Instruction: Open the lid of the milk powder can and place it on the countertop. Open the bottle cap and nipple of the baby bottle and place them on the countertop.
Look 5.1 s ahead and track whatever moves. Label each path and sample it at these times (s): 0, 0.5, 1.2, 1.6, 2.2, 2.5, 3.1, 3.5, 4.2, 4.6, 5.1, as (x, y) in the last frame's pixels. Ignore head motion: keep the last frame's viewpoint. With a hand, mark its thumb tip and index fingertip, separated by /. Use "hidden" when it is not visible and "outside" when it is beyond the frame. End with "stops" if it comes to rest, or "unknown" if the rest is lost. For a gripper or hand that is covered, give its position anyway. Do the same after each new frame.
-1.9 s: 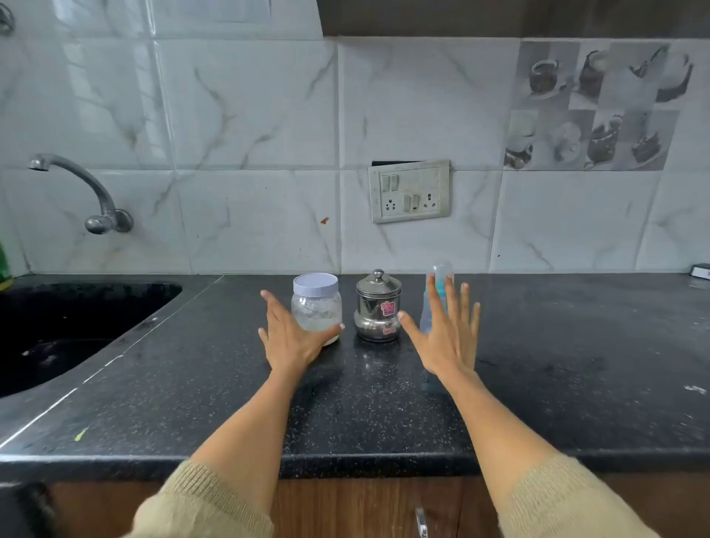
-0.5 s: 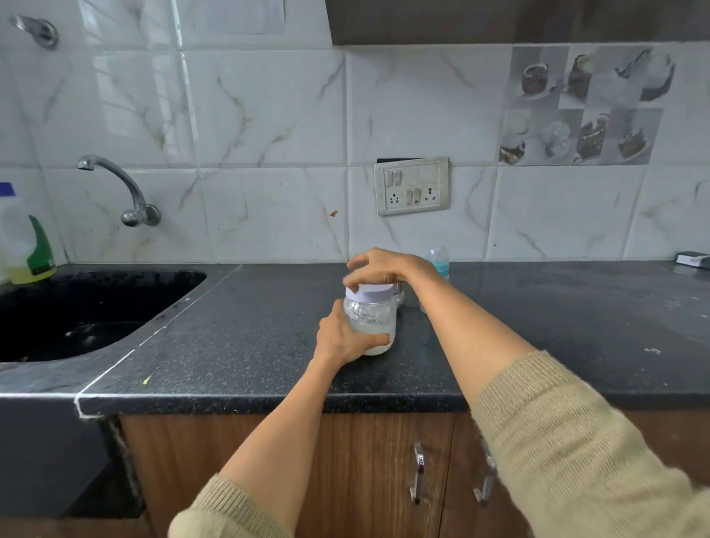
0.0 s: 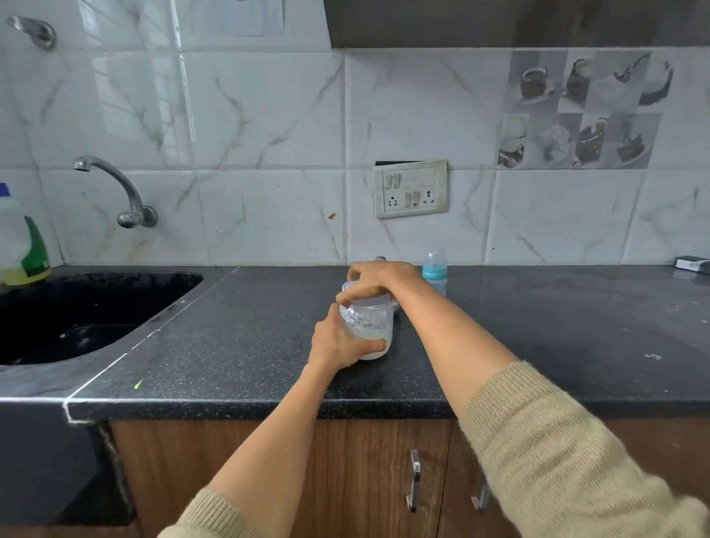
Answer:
clear milk powder jar: (367, 327) (367, 327) (366, 323) (341, 318) (309, 299) (311, 295) stops
lavender jar lid: (366, 294) (367, 294) (374, 276) (390, 304) (347, 337) (328, 342) (320, 343) stops
clear baby bottle: (437, 288) (437, 288) (437, 288) (437, 288) (437, 288) (437, 288) (437, 288) (437, 288) (432, 297) (418, 314) (386, 335)
clear bottle cap: (435, 257) (435, 257) (435, 257) (435, 257) (435, 257) (435, 257) (435, 257) (435, 257) (435, 259) (421, 271) (388, 283)
bottle nipple with turquoise ring: (435, 271) (435, 271) (435, 271) (435, 271) (435, 271) (435, 271) (435, 271) (435, 271) (434, 273) (420, 286) (388, 301)
left hand: (385, 341)/(344, 304) (384, 340)/(346, 307) (385, 340)/(349, 310) (361, 336)/(323, 310) (326, 316)/(298, 294) (329, 312)/(304, 290) (330, 302)/(293, 286) (376, 274)/(321, 246) (419, 294)/(386, 273) (404, 307)/(382, 291) (403, 328)/(367, 315)
right hand: (343, 303)/(352, 284) (338, 298)/(345, 281) (364, 289)/(346, 268) (385, 318)/(402, 297) (349, 354)/(367, 335) (327, 361)/(346, 342) (319, 361)/(345, 334) (385, 287)/(407, 274) (417, 293)/(437, 284) (401, 308)/(424, 298) (376, 333)/(391, 312)

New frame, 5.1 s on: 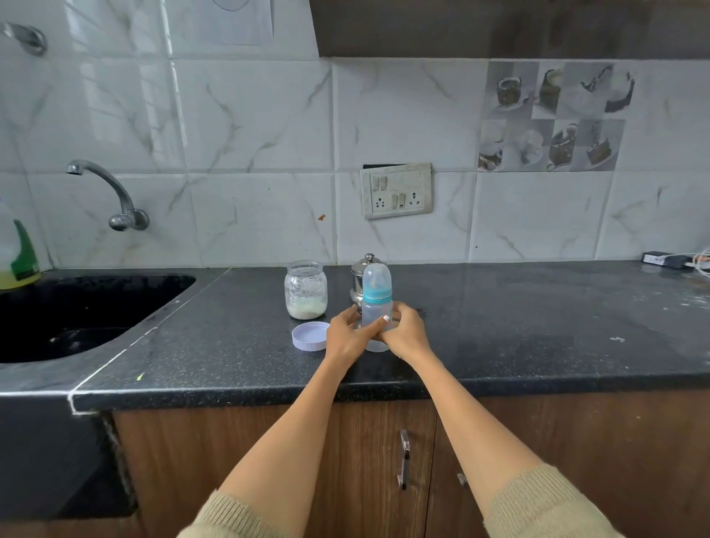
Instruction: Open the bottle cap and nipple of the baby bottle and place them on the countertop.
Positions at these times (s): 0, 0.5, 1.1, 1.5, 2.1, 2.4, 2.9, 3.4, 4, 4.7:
clear bottle cap: (377, 276) (376, 276) (378, 274) (382, 261) (421, 317) stops
bottle nipple with turquoise ring: (377, 294) (376, 293) (377, 293) (377, 292) (377, 290) (377, 290) (377, 291) (377, 290) (378, 280) (430, 314)
left hand: (391, 317)/(358, 307) (393, 320)/(372, 311) stops
right hand: (366, 323)/(380, 305) (394, 261)/(394, 262) (376, 280)/(364, 269) (389, 266)/(381, 246) (408, 330)/(427, 310) (408, 332)/(433, 313) (336, 269)/(362, 261) (370, 299)/(357, 287) (376, 293)/(360, 281) (428, 327)/(441, 312)

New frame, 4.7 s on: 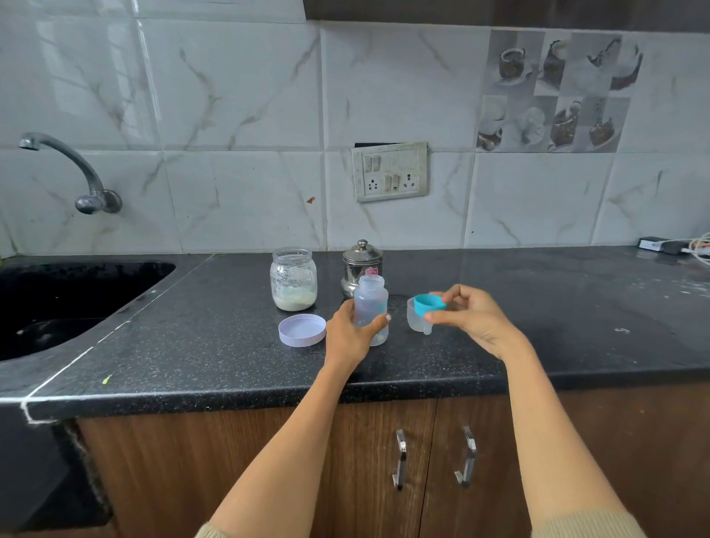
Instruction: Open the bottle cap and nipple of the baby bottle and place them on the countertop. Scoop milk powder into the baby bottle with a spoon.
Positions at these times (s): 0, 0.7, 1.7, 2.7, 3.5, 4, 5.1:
clear milk powder jar: (293, 280) (293, 280) (293, 280) (297, 276) (330, 255) (334, 262) (319, 263)
bottle nipple with turquoise ring: (429, 307) (443, 325) (419, 326) stops
left hand: (387, 314)/(364, 302) (388, 314)/(366, 305) (393, 308)/(348, 287) (318, 282)/(279, 267) (357, 273)/(303, 235) (350, 281)/(307, 240) (340, 284)/(294, 245)
right hand: (426, 320)/(441, 304) (438, 337)/(438, 315) (442, 311)/(444, 274) (308, 249)/(309, 251) (348, 259)/(347, 253) (360, 266)/(353, 261) (352, 244)/(351, 244)

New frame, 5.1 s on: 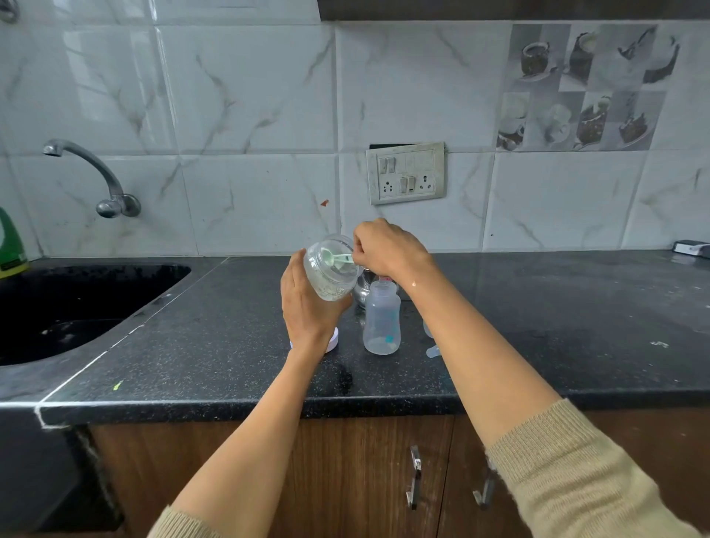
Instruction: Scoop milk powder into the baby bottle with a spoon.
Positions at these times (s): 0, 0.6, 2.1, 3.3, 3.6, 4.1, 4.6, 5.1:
clear milk powder jar: (331, 270) (331, 277) (330, 268) (331, 274) (331, 272) (305, 273) (308, 284) (307, 287)
small pale green scoop: (337, 258) hidden (342, 253) (346, 258) (370, 246) (408, 257) (403, 270) (400, 277)
left hand: (352, 291)/(306, 250) (356, 294)/(318, 256) (358, 288)/(316, 263) (360, 291)/(319, 270) (361, 289)/(316, 268) (330, 280)/(287, 270) (335, 292)/(286, 282) (419, 329)/(367, 277)
right hand: (365, 249)/(364, 249) (355, 256)/(353, 263) (367, 250)/(368, 253) (370, 254)/(372, 258) (395, 245)/(399, 249) (433, 258)/(432, 260) (426, 266)/(427, 269) (422, 271)/(422, 273)

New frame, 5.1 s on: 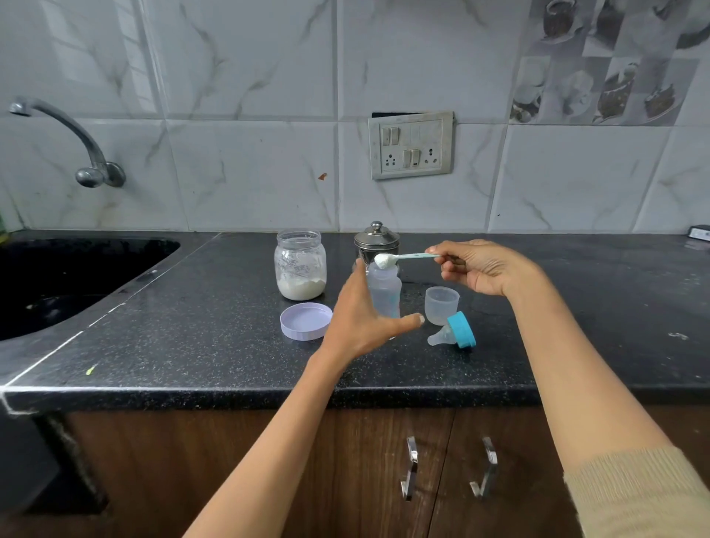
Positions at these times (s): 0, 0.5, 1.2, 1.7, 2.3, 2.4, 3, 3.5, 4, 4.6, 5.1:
small pale green scoop: (402, 257) (398, 258) (396, 257) (389, 248) (377, 248) (378, 248) (379, 250) (377, 244) (377, 247) (378, 251) (383, 207)
left hand: (421, 315)/(365, 257) (399, 301)/(367, 263) (393, 299)/(370, 269) (392, 298)/(372, 274) (391, 297)/(370, 271) (390, 298)/(370, 270) (388, 294)/(367, 265) (389, 293)/(367, 267) (385, 294)/(364, 269) (386, 294)/(362, 267) (346, 268)/(303, 245)
right hand: (426, 251)/(426, 254) (423, 250)/(422, 251) (410, 243)/(410, 244) (395, 227)/(398, 229) (377, 232)/(371, 227) (378, 231)/(372, 229) (384, 237)/(373, 232) (396, 231)/(383, 226) (396, 236)/(384, 231) (396, 239)/(385, 233) (407, 196)/(407, 190)

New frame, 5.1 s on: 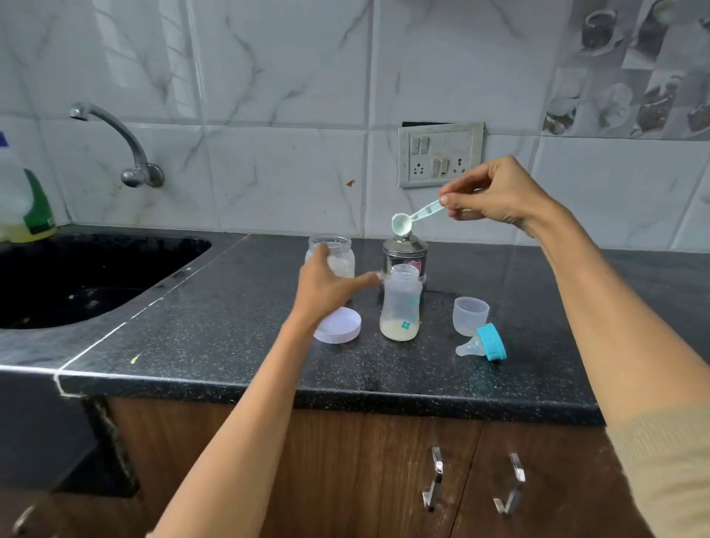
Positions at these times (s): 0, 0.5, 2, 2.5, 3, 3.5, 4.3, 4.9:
small pale green scoop: (417, 216) (339, 231) (347, 250) (354, 245) (363, 237) (415, 238) (430, 258) (424, 257)
left hand: (378, 274)/(336, 250) (361, 271)/(316, 257) (367, 279)/(324, 255) (369, 275)/(327, 260) (351, 276)/(296, 255) (435, 315)/(382, 286) (417, 311)/(394, 290) (417, 307)/(394, 289)
right hand: (443, 207)/(442, 200) (354, 219)/(350, 216) (356, 242)/(364, 243) (375, 238)/(377, 239) (386, 236)/(388, 236) (445, 235)/(447, 237) (461, 257)/(463, 258) (443, 247)/(450, 247)

